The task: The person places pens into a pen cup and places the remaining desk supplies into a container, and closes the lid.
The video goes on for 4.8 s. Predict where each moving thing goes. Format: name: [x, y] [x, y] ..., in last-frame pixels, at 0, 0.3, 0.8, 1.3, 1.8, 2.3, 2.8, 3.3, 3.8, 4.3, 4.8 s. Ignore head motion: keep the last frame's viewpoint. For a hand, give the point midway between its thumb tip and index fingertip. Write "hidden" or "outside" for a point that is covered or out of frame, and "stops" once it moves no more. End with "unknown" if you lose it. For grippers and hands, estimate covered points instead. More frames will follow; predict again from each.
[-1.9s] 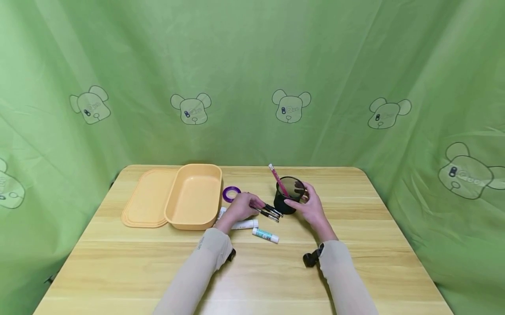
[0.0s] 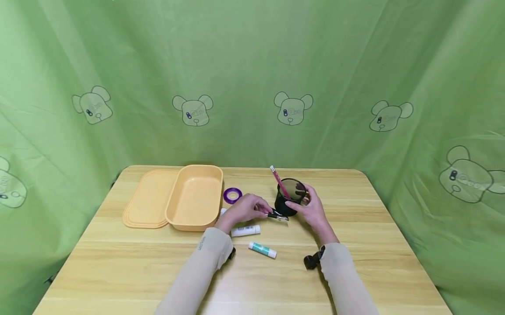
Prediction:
black gel pen: [270, 215] [271, 212] [269, 204] [267, 198] [266, 196] [266, 193] [265, 190] [266, 184] [268, 174] [272, 177] [274, 181]
left hand: [281, 214] [282, 210] [283, 203] [282, 196] [280, 193] [279, 189] [276, 186] [277, 179] [280, 172] [284, 174] [286, 177]

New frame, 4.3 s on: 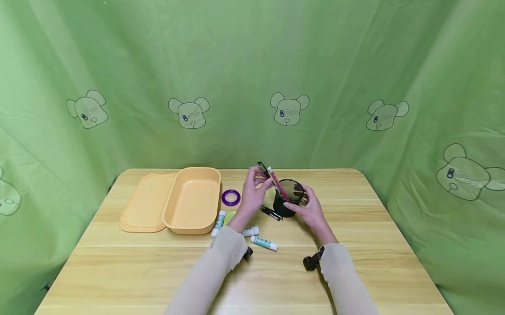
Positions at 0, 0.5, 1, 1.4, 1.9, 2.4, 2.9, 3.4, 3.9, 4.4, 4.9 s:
black gel pen: [269, 179] [271, 182] [273, 183] [275, 186] [278, 191] stops
left hand: [281, 175] [284, 178] [287, 180] [288, 184] [288, 185] [288, 186] [280, 185] [272, 192] [265, 196] [266, 201] [270, 209]

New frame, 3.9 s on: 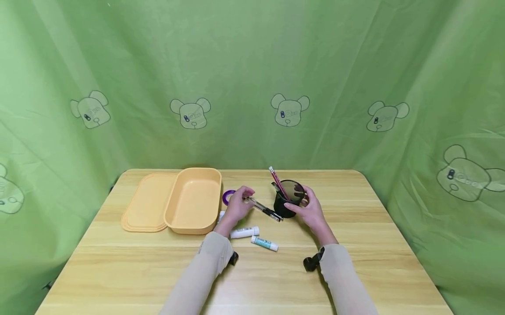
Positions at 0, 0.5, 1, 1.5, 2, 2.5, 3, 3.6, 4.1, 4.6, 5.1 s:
black gel pen: [265, 211] [265, 212] [267, 217] [268, 218] [268, 219] [268, 219] [268, 220] [266, 215] [264, 214] [263, 208] [262, 198]
left hand: [266, 197] [266, 201] [270, 209] [271, 213] [272, 215] [271, 217] [273, 216] [271, 214] [268, 214] [266, 210] [269, 203]

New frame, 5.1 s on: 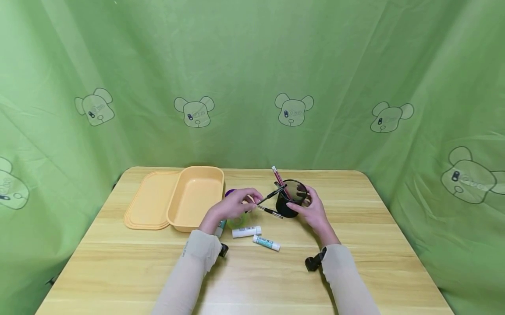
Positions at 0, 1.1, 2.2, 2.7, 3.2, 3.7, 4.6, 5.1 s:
black gel pen: [267, 198] [267, 184] [269, 182] [274, 182] stops
left hand: [272, 203] [277, 193] [282, 181] [287, 178] [286, 172] [285, 170] [283, 165] [287, 169]

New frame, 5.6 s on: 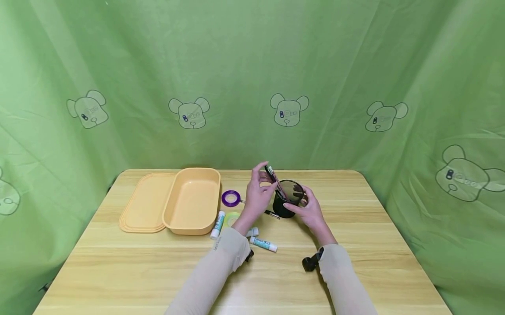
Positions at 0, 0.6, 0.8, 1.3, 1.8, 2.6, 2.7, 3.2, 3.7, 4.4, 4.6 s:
left hand: [285, 172] [285, 178] [285, 179] [286, 180] [286, 183] [287, 186] [287, 186] [278, 183] [275, 196] [274, 212] [276, 215]

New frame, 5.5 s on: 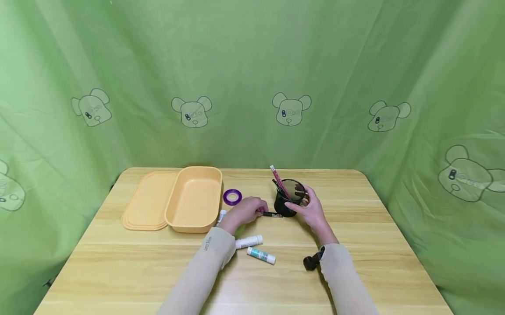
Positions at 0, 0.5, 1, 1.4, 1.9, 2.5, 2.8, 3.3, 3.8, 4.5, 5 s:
black gel pen: [266, 214] [267, 209] [267, 204] [265, 199] [265, 188] [263, 185] [262, 183] [263, 182] [264, 181] [271, 176] [275, 177]
left hand: [277, 212] [277, 209] [279, 204] [281, 197] [278, 180] [273, 174] [271, 171] [269, 169] [270, 168] [276, 165] [281, 166]

